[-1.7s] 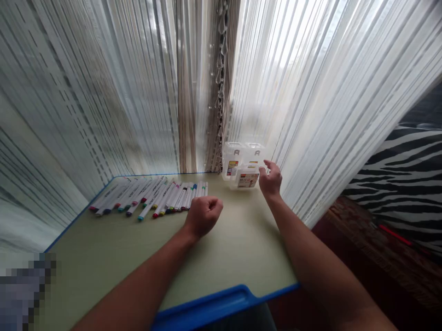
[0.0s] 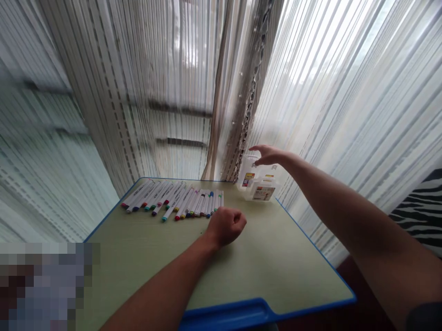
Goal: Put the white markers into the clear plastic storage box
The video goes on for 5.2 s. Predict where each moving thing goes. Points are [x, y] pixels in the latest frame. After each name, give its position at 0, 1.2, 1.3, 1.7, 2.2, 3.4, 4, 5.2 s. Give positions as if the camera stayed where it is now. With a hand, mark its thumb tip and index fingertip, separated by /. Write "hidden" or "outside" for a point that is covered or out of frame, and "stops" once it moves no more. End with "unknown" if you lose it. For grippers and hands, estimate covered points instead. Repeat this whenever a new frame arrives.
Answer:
clear plastic storage box with hinged lid: [249, 174] [245, 156] [245, 157] [244, 162] [242, 165] [244, 212] [235, 220] [232, 222]
left hand: [243, 216]/[234, 228] [244, 213]/[233, 225] [243, 213]/[233, 225] [243, 213]/[232, 224] [243, 213]/[232, 225] [254, 208]/[249, 195] [240, 222]/[237, 205] [237, 221]/[239, 200]
right hand: [255, 166]/[248, 152] [253, 143]/[255, 136] [253, 147]/[255, 138] [250, 152]/[253, 141] [246, 156]/[249, 142] [249, 188]/[250, 175] [245, 201]/[247, 190] [244, 209]/[251, 203]

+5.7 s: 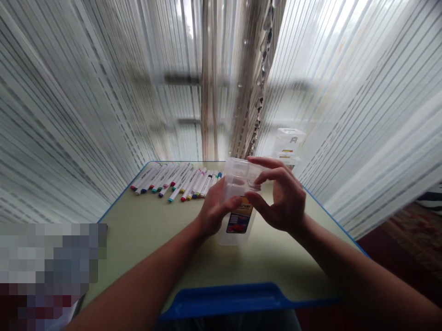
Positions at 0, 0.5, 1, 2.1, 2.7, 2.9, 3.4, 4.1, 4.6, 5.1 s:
clear plastic storage box with hinged lid: [238, 204] [237, 206] [242, 206] [248, 215] [256, 205] [262, 201] [265, 204] [265, 198] [258, 182] [250, 171]
left hand: [241, 199]/[244, 186] [240, 200]/[243, 189] [241, 200]/[247, 189] [259, 221]/[259, 199] [255, 232]/[256, 201] [254, 233]/[258, 197] [257, 235]/[260, 189] [259, 227]/[254, 184] [247, 197]/[234, 172] [241, 183]/[230, 170]
right hand: [247, 193]/[256, 190] [246, 191]/[257, 171] [264, 177]/[257, 155] [298, 154]/[265, 161] [309, 140]/[272, 162] [300, 143]/[274, 160] [289, 152]/[270, 163] [281, 156]/[269, 168] [279, 158]/[274, 168] [271, 160]/[264, 168]

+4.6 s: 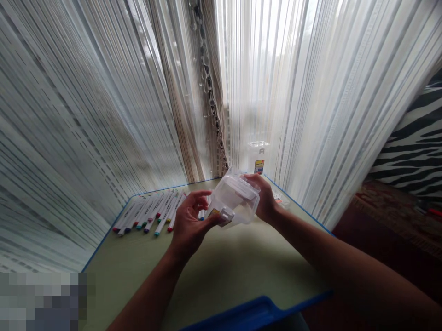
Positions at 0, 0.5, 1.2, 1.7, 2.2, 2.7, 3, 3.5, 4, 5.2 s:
clear plastic storage box with hinged lid: [233, 200] [226, 190] [218, 184] [205, 184] [205, 200] [204, 202] [224, 214] [235, 226] [230, 221] [232, 224]
left hand: [224, 216]/[211, 194] [217, 204]/[208, 193] [216, 206]/[199, 185] [193, 192]/[196, 186] [189, 198]/[195, 189] [183, 200]/[190, 191] [202, 210]/[208, 198] [217, 218]/[222, 206] [214, 213]/[216, 203] [233, 239]/[222, 200]
right hand: [245, 175]/[244, 184] [243, 175]/[238, 184] [242, 175]/[233, 183] [227, 192]/[222, 194] [209, 245]/[208, 229] [216, 229]/[213, 219] [243, 178]/[238, 190] [237, 181]/[230, 191] [236, 230]/[217, 187] [252, 248]/[215, 204]

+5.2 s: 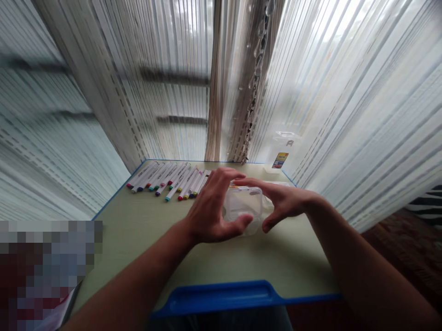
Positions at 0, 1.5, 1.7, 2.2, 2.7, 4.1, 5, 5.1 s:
white marker with red cap: [137, 176] [137, 176] [137, 176] [137, 176] [137, 176] [137, 176] [131, 177] [126, 170]
left hand: [253, 219]/[247, 179] [235, 241]/[252, 187] [235, 243]/[252, 186] [234, 247]/[249, 180] [204, 168]/[205, 175] [140, 173]/[135, 168] [145, 174]/[140, 172] [145, 165]/[141, 162]
right hand: [264, 234]/[233, 183] [259, 235]/[232, 184] [259, 236]/[232, 184] [262, 236]/[233, 180] [252, 171]/[253, 180] [250, 179]/[248, 184] stops

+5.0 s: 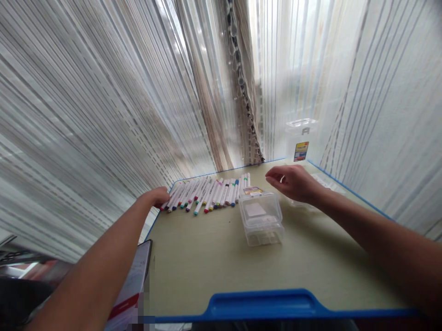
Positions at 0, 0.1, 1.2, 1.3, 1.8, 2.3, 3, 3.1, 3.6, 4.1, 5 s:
white marker with red cap: [166, 199] [163, 194] [248, 171] [246, 172] [243, 171] [245, 174] [237, 177] [236, 176] [236, 177] [237, 176] [240, 180]
left hand: [176, 194]/[173, 192] [175, 187]/[171, 184] [236, 171]/[241, 175] [232, 168]/[238, 174] [228, 170]/[232, 169] [225, 169]/[230, 176] [221, 179]/[224, 178] [221, 178]/[223, 177] [219, 181]/[223, 179] [219, 183]/[224, 178] [235, 182]/[227, 184]
right hand: [268, 179]/[267, 183] [268, 178]/[267, 182] [267, 166]/[267, 163] [266, 166]/[268, 164] [270, 161]/[272, 173] [274, 159]/[276, 183] [265, 168]/[267, 171] [264, 170]/[266, 169] [264, 172]/[264, 167] [270, 165]/[269, 165] [264, 174]/[267, 170]

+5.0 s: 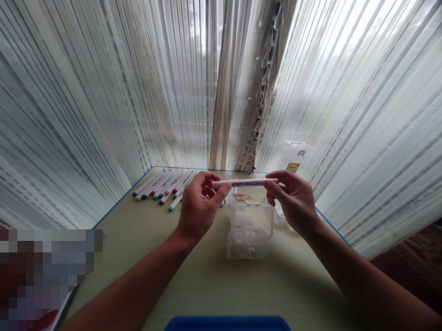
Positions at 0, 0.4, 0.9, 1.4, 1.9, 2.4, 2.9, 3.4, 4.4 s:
left hand: [231, 184]/[221, 184] [225, 180]/[221, 181] [219, 175]/[220, 178] [234, 187]/[221, 185] [226, 178]/[222, 178] [217, 174]/[221, 176] [223, 177]/[221, 180] [235, 188]/[223, 185] [222, 177]/[222, 179]
right hand: [264, 183]/[267, 180] [264, 182]/[266, 181] [275, 174]/[266, 175] [261, 186]/[264, 182] [264, 182]/[263, 177] [276, 174]/[263, 171] [271, 176]/[263, 177] [259, 187]/[263, 184] [274, 173]/[263, 173]

